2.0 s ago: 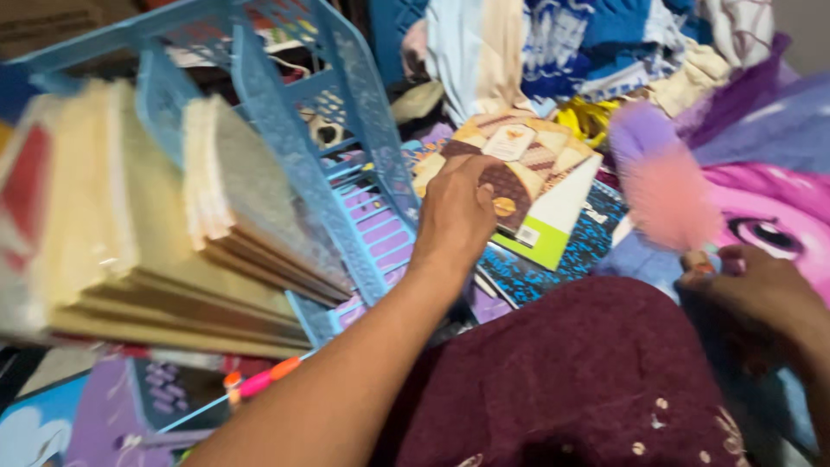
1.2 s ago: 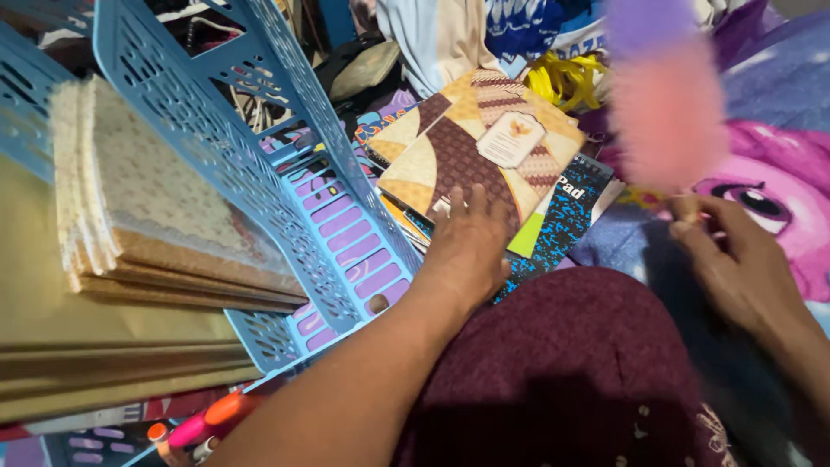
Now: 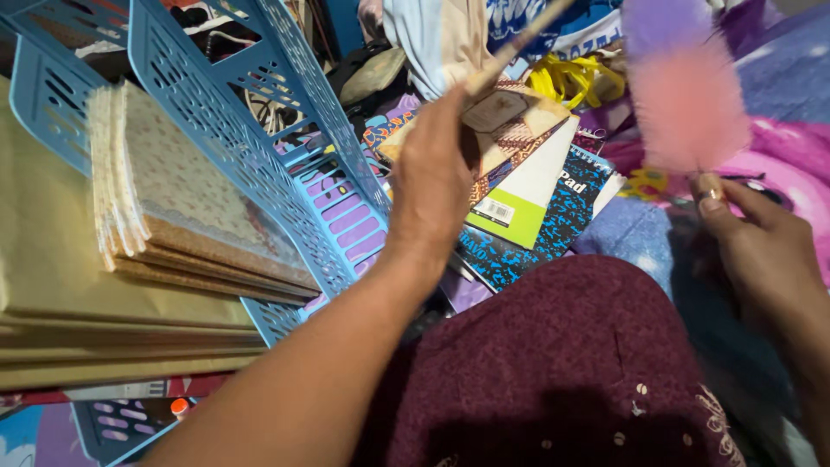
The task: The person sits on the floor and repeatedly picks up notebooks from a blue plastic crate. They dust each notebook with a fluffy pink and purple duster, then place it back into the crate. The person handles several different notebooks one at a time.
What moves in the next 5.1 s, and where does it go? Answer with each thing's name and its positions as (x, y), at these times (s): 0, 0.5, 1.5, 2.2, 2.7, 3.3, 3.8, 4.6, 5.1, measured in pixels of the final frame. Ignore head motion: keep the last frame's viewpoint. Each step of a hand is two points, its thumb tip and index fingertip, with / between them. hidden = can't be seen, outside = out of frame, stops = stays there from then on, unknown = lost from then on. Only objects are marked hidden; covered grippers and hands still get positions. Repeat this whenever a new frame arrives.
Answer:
pink and purple fluffy duster: (685, 101) (617, 96) (570, 122) (676, 114) (528, 190) (532, 188) (520, 186) (723, 72) (531, 175)
cream and brown batik notebook: (499, 65) (490, 162) (494, 167) (510, 59) (505, 159) (503, 156) (502, 155) (517, 82) (482, 175)
left hand: (442, 139)/(457, 90) (413, 183)/(410, 156) (425, 193)/(422, 162) (452, 122)/(468, 67) (491, 243)/(519, 226) (486, 245)/(514, 234) (481, 250)/(512, 237) (438, 114)/(438, 62) (425, 194)/(431, 167)
right hand: (699, 196)/(695, 188) (666, 208)/(651, 186) (634, 222)/(629, 194) (713, 208)/(693, 190) (658, 259)/(628, 238) (650, 264)/(625, 238) (647, 258)/(618, 234) (744, 193)/(727, 168) (638, 261)/(619, 233)

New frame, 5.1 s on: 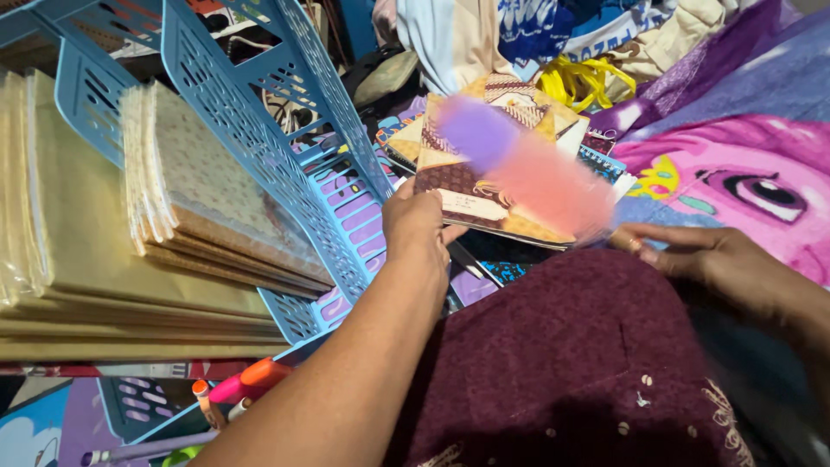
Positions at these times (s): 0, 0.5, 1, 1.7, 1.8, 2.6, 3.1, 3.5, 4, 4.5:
pink and purple fluffy duster: (538, 175) (532, 165) (688, 115) (573, 163) (632, 146) (565, 128) (655, 121) (642, 85) (553, 157) (638, 146)
cream and brown batik notebook: (490, 175) (488, 175) (478, 105) (488, 163) (495, 161) (480, 165) (499, 116) (482, 114) (475, 171) (445, 145)
left hand: (435, 192)/(441, 167) (436, 194)/(443, 166) (431, 123)/(427, 82) (456, 232)/(493, 201) (457, 231)/(494, 201) (456, 232)/(490, 207) (431, 183)/(465, 135) (424, 137)/(423, 100) (422, 197)/(424, 173) (410, 188)/(404, 148)
right hand: (643, 260)/(625, 233) (616, 244)/(608, 220) (723, 211)/(702, 193) (667, 241)/(653, 219) (693, 229)/(691, 208) (651, 229)/(639, 199) (700, 212)/(692, 191) (697, 203)/(685, 170) (629, 231)/(619, 205) (682, 150)/(704, 123)

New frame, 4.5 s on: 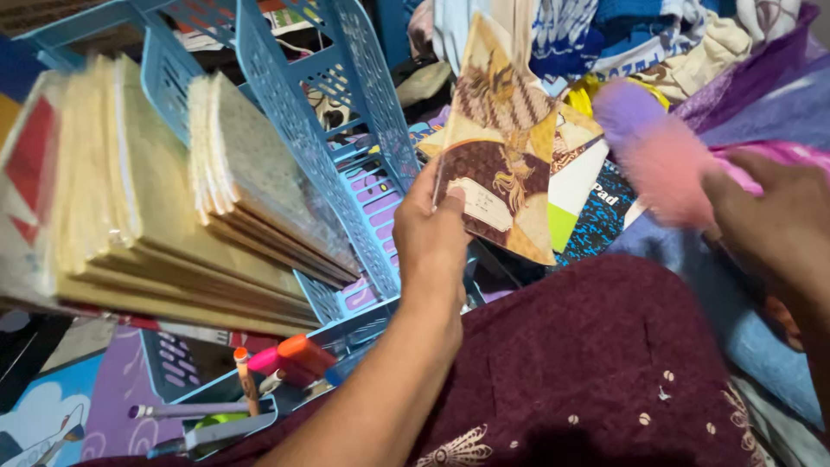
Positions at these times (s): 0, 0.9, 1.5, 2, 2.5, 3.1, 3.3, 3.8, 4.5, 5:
pink and purple fluffy duster: (664, 166) (334, 421) (334, 421) (334, 421) (334, 421) (334, 421) (334, 421) (334, 421) (647, 112) (546, 136)
cream and brown batik notebook: (495, 149) (340, 80) (247, 124) (212, 143) (229, 152) (242, 152) (234, 149) (278, 181) stops
cream and brown batik notebook: (568, 132) (568, 132) (568, 132) (568, 132) (568, 132) (568, 132) (568, 132) (568, 132) (505, 138) (490, 162)
left hand: (454, 188)/(451, 151) (310, 303)/(237, 233) (169, 260)/(140, 211) (186, 248)/(125, 187) (228, 261)/(209, 207) (237, 263)/(238, 213) (236, 255)/(238, 211) (388, 210)/(400, 169) (510, 198)/(499, 142) (488, 217)/(497, 192)
right hand: (705, 173)/(726, 150) (276, 194)/(258, 134) (205, 231)/(195, 202) (238, 258)/(251, 262) (265, 285)/(287, 258) (273, 299)/(284, 251) (287, 290)/(291, 271) (614, 192)/(629, 159) (688, 231)/(700, 221) (616, 224)/(623, 209)

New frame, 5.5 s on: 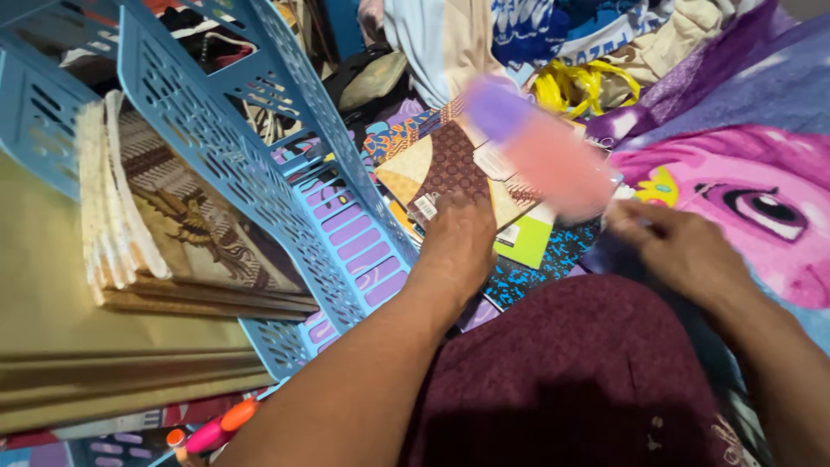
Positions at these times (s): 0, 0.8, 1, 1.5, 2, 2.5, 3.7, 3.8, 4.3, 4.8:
pink and purple fluffy duster: (551, 156) (660, 109) (525, 170) (533, 153) (627, 143) (673, 111) (667, 135) (691, 120) (559, 144) (576, 157)
cream and brown batik notebook: (464, 166) (486, 158) (486, 194) (487, 190) (486, 161) (498, 180) (493, 172) (510, 142) (476, 183) (483, 193)
left hand: (477, 243)/(475, 216) (427, 171)/(433, 177) (435, 208)/(447, 211) (436, 211)/(446, 215) (443, 181)/(429, 158) (474, 239)/(497, 226) (459, 217)/(492, 188) (442, 190)/(475, 146) (428, 213)/(429, 192) (432, 221)/(433, 200)
right hand: (612, 223)/(619, 209) (692, 197)/(676, 198) (631, 243)/(613, 233) (611, 229)/(612, 211) (662, 208)/(647, 211) (705, 201)/(679, 201) (712, 217)/(698, 203) (717, 206)/(701, 195) (661, 235)/(637, 214) (643, 235)/(636, 218)

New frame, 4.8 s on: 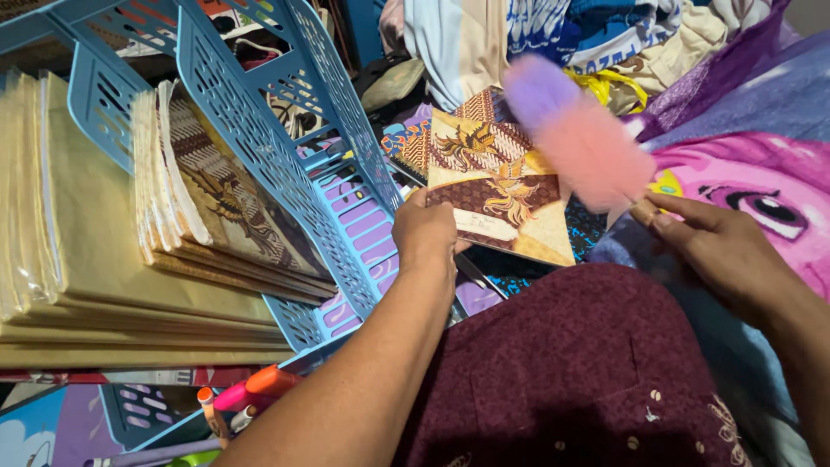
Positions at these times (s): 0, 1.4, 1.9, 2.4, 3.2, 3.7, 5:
pink and purple fluffy duster: (586, 145) (532, 205) (538, 184) (672, 166) (643, 204) stops
cream and brown batik notebook: (495, 184) (519, 183) (479, 194) (514, 169) (422, 75) (194, 137) (203, 188)
left hand: (446, 208)/(447, 188) (489, 250)/(510, 239) (480, 245)/(503, 232) (467, 232)/(506, 189) (273, 314)/(237, 252) (61, 340)/(79, 281) (179, 320)/(178, 270)
right hand: (650, 225)/(644, 210) (631, 263)/(614, 254) (650, 245)/(635, 230) (723, 202)/(744, 190) (361, 207)/(353, 146) (89, 279)/(122, 243) (234, 326)/(240, 314)

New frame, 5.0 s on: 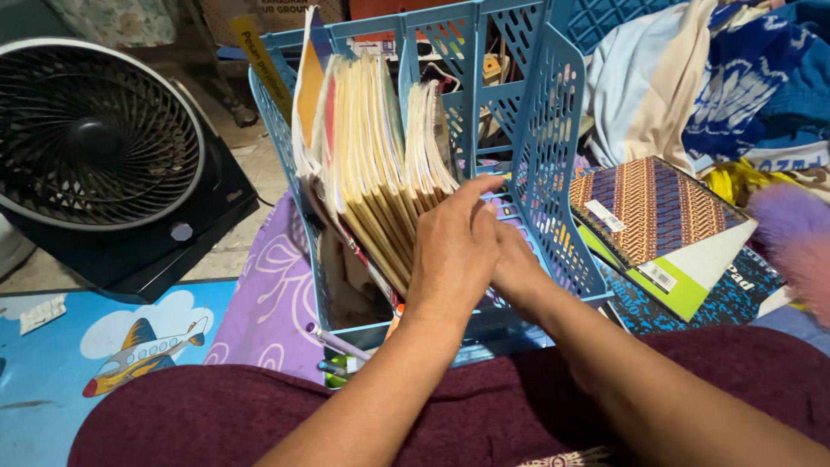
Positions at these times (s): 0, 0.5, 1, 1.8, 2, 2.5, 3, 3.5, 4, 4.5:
pink and purple fluffy duster: (801, 249) (801, 249) (801, 249) outside (753, 203) (782, 191) (787, 192) (787, 203) outside outside
orange and navy striped notebook: (651, 210) (651, 210) (651, 210) (656, 186) (631, 196) (649, 207) (652, 209) (652, 209) (698, 167) (691, 155)
left hand: (489, 208)/(495, 179) (486, 194)/(495, 173) (621, 188)/(642, 176) (625, 253)/(640, 233) (625, 263)/(635, 248) (623, 275)/(637, 261) (620, 276)/(634, 262) (620, 275)/(634, 265) (645, 207)/(659, 195) (619, 162)/(629, 170)
right hand: (463, 239)/(456, 235) (549, 217)/(539, 195) (827, 317)/outside outside (777, 312)/(780, 292) (775, 294)/(787, 276) (784, 294)/(793, 287) (785, 295)/(794, 295) outside outside

